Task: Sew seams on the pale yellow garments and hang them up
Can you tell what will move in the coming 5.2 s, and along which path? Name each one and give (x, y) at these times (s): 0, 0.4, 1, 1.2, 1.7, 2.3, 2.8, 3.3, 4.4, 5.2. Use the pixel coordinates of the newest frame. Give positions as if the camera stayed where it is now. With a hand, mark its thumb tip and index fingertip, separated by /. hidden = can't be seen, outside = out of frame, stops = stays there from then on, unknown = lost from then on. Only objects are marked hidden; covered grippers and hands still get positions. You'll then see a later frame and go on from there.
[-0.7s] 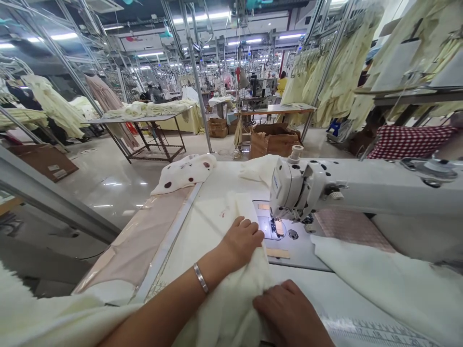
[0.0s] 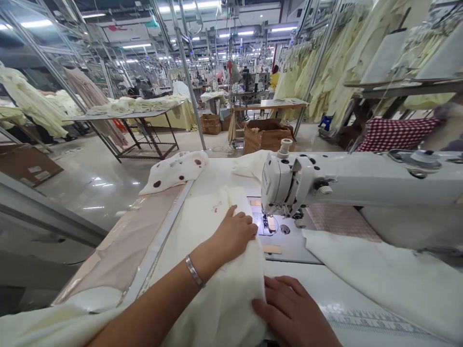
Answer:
pale yellow garment with small printed motifs: (221, 289) (209, 258) (213, 237) (218, 235) (224, 232) (223, 236) (221, 238) (230, 254) (189, 247) (194, 236)
left hand: (252, 233)/(251, 237) (258, 256)/(260, 246) (268, 248)/(269, 230) (267, 246)/(269, 229) (266, 253)/(269, 244) (261, 242)/(265, 239) (257, 218)/(259, 218) (273, 262)/(283, 250) (246, 248)/(244, 250) (259, 250)/(266, 236)
right hand: (266, 310)/(253, 305) (277, 306)/(259, 301) (280, 276)/(268, 274) (284, 274)/(272, 272) (292, 274)/(275, 278) (280, 264)/(268, 268) (271, 241)/(264, 240) (185, 310)/(165, 294) (277, 245)/(273, 246) unknown

